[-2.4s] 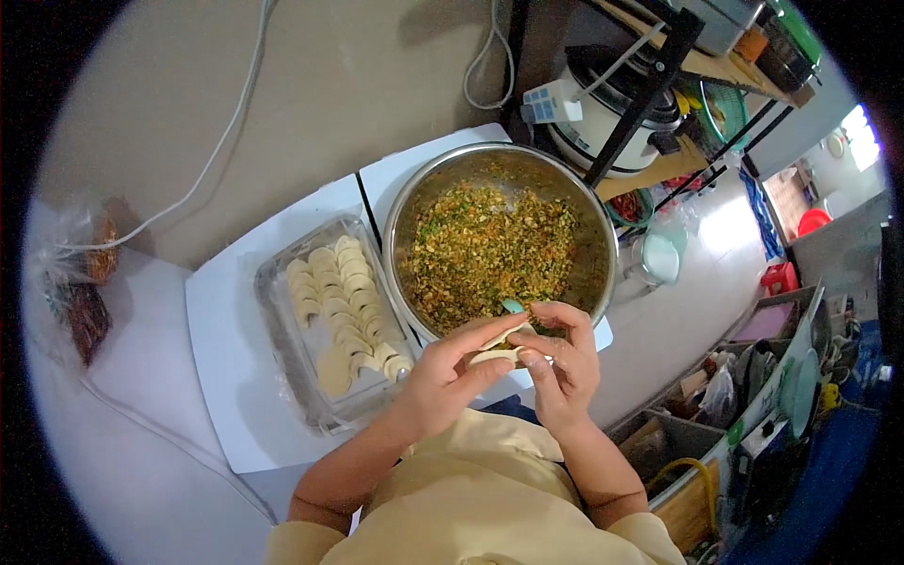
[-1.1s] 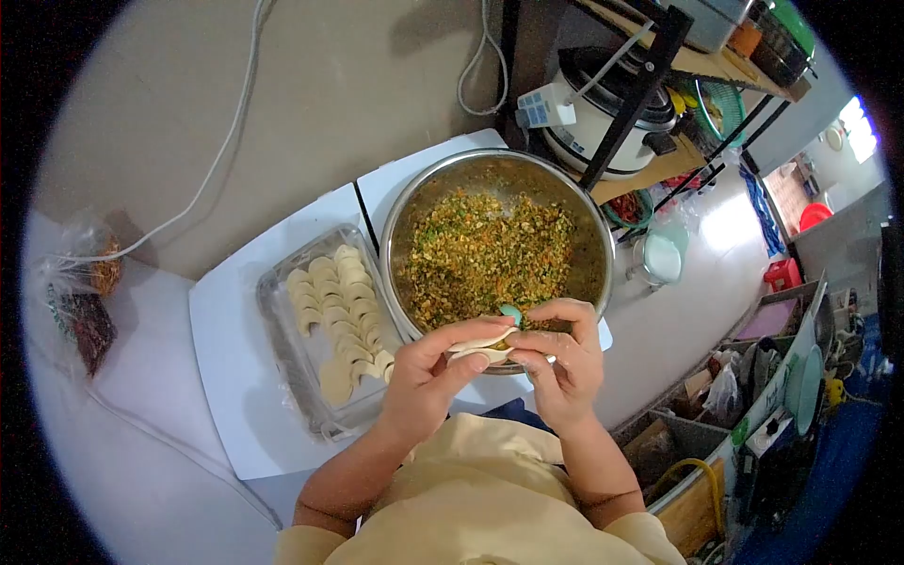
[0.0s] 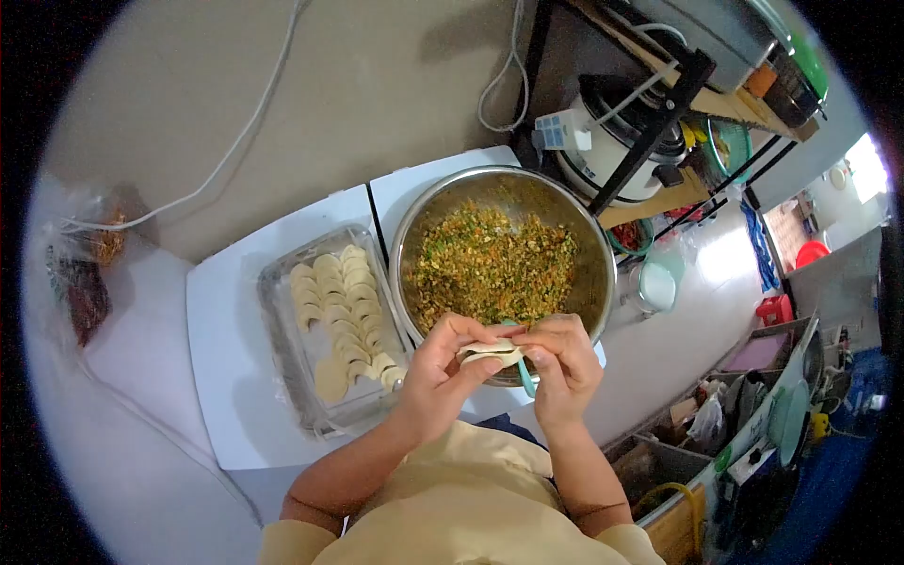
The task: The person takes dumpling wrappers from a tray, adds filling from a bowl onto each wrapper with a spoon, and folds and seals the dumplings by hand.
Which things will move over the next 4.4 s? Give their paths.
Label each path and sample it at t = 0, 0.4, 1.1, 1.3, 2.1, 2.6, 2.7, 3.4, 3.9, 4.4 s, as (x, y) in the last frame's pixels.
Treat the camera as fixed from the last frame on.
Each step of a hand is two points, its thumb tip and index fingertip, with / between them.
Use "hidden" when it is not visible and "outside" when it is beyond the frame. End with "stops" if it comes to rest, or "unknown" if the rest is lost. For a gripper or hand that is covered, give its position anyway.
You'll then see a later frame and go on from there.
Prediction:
filled dumpling wrapper: (490, 353) (488, 352) (488, 362) (481, 362) (486, 351) (500, 351) (498, 351) (502, 376) stops
left hand: (496, 363)/(491, 340) (496, 360)/(489, 326) (512, 375)/(499, 299) (511, 376)/(494, 296) (508, 365)/(515, 347) (514, 366)/(522, 353) (514, 366)/(519, 355) (513, 375)/(517, 374) (509, 375)/(507, 384) (508, 374)/(506, 385)
right hand: (519, 349)/(520, 340) (512, 350)/(513, 338) (508, 355)/(506, 341) (505, 355)/(503, 344) (508, 347)/(504, 331) (514, 344)/(510, 328) (514, 345)/(512, 333) (517, 352)/(510, 339) (505, 353)/(500, 347) (509, 346)/(498, 338)

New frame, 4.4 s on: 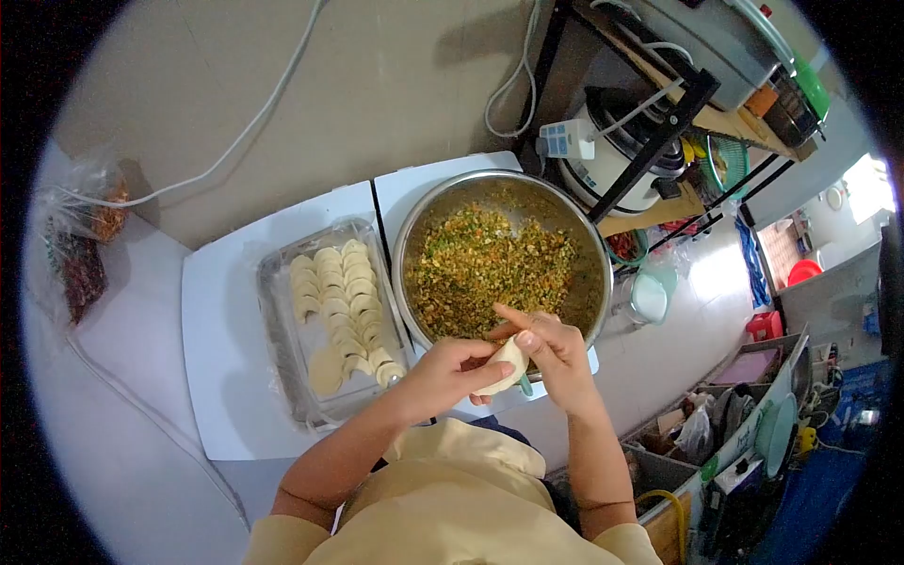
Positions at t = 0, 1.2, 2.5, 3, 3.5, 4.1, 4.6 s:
filled dumpling wrapper: (503, 367) (493, 357) (474, 356) (431, 373) (397, 386) (304, 331) (291, 306)
left hand: (509, 368)/(506, 380) (509, 371)/(514, 344) (477, 370)/(482, 353) (430, 385)/(436, 363) (407, 398)/(410, 361) (300, 337)/(290, 323) (289, 310)/(281, 300)
right hand: (512, 341)/(501, 333) (495, 352)/(487, 338) (507, 374)/(503, 393) (463, 398)/(466, 411) (398, 382)/(396, 368) (405, 397)/(393, 361) (441, 393)/(430, 374)

